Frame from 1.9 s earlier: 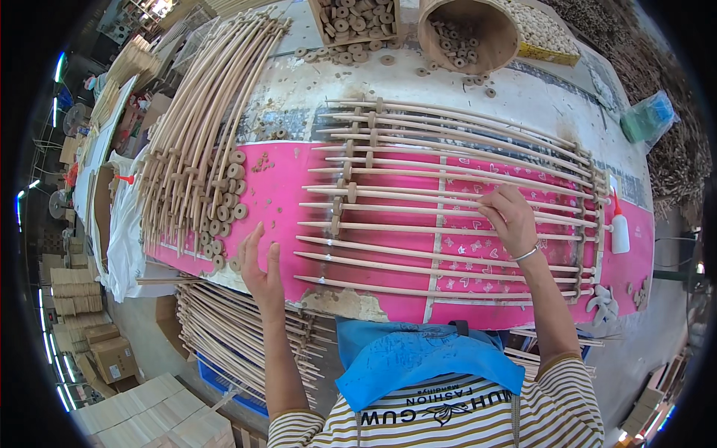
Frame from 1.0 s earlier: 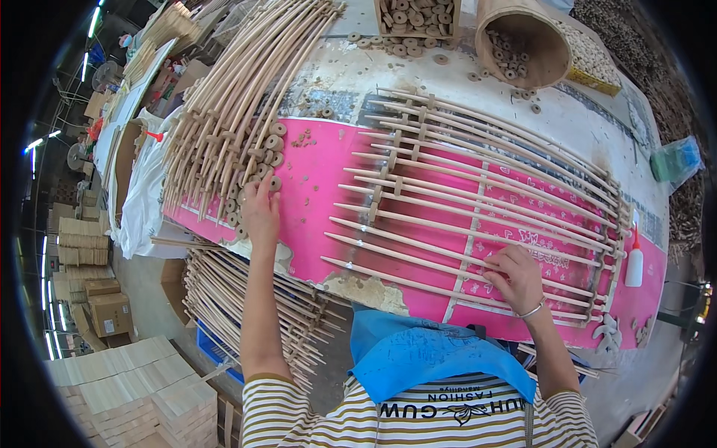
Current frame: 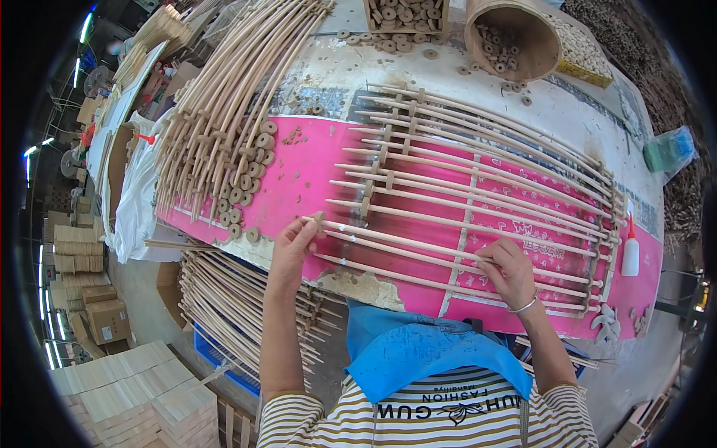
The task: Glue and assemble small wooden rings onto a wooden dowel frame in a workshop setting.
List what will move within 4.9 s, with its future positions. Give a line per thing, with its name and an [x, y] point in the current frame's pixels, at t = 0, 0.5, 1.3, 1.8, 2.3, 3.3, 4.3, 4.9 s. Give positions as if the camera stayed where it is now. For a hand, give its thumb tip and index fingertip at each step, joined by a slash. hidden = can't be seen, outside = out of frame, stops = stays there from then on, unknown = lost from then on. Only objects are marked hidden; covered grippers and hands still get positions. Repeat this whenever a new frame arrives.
pointed wooden dowel: [450, 251] [460, 254] [468, 249] stops
small wooden ring: [318, 221] [332, 226] [353, 225] [359, 227] stops
small wooden ring: [253, 234] [253, 234] [253, 234] [253, 234] [266, 233] [295, 230] [339, 240] [336, 244]
left hand: [312, 222]/[319, 216] [327, 226]/[330, 219] [333, 234]/[324, 212] [355, 239]/[355, 219] [289, 219]/[282, 203] [288, 232]/[295, 222] [339, 246]/[299, 213] [320, 253]/[307, 224]
right hand: [481, 265]/[482, 256] [477, 260]/[480, 253] [483, 256]/[487, 250] [483, 252]/[486, 249] [482, 265]/[487, 254] [476, 273]/[478, 266] [472, 274]/[472, 265] [462, 269]/[466, 264]

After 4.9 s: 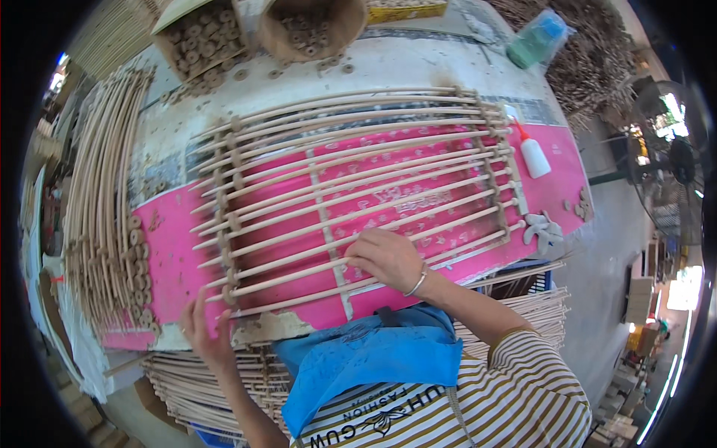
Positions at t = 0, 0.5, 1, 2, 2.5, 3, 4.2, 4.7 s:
pointed wooden dowel: [367, 281] [367, 281] [362, 280] [353, 273] [353, 277] [375, 266] [360, 269] [364, 269]
small wooden ring: [227, 296] [241, 296] [239, 287] stops
small wooden ring: [155, 322] [155, 322] [155, 322] [203, 309] [232, 315] [234, 309] [245, 311] [233, 309]
left hand: [224, 309]/[200, 290] [249, 305]/[237, 286] [181, 314]/[170, 303] [205, 310]/[209, 299] [235, 312]/[238, 304] [229, 309]/[235, 303] [262, 316]/[245, 303] [246, 317]/[227, 303]
right hand: [351, 262]/[353, 255] [366, 262]/[367, 253] [373, 277]/[369, 262] [370, 279]/[368, 271] [371, 281]/[371, 274] [355, 279]/[356, 271] [364, 276]/[365, 266] [344, 281]/[344, 272]

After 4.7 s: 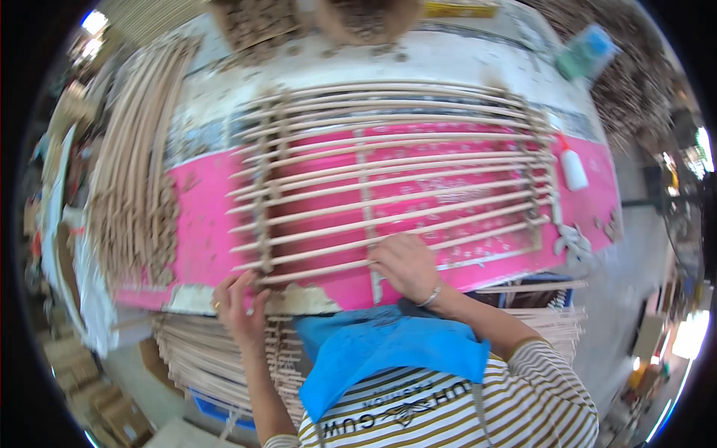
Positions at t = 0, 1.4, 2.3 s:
pointed wooden dowel: [387, 221] [381, 244] [230, 403]
pointed wooden dowel: [392, 258] [374, 269] [230, 411]
small wooden ring: [264, 244] [247, 302] hidden
small wooden ring: [257, 281] [238, 322] hidden
left hand: [267, 291]/[250, 276] [336, 284]/[350, 252] [258, 412]/[248, 420]
right hand: [373, 266]/[374, 257] [418, 268]/[418, 263] [400, 236]/[396, 233]

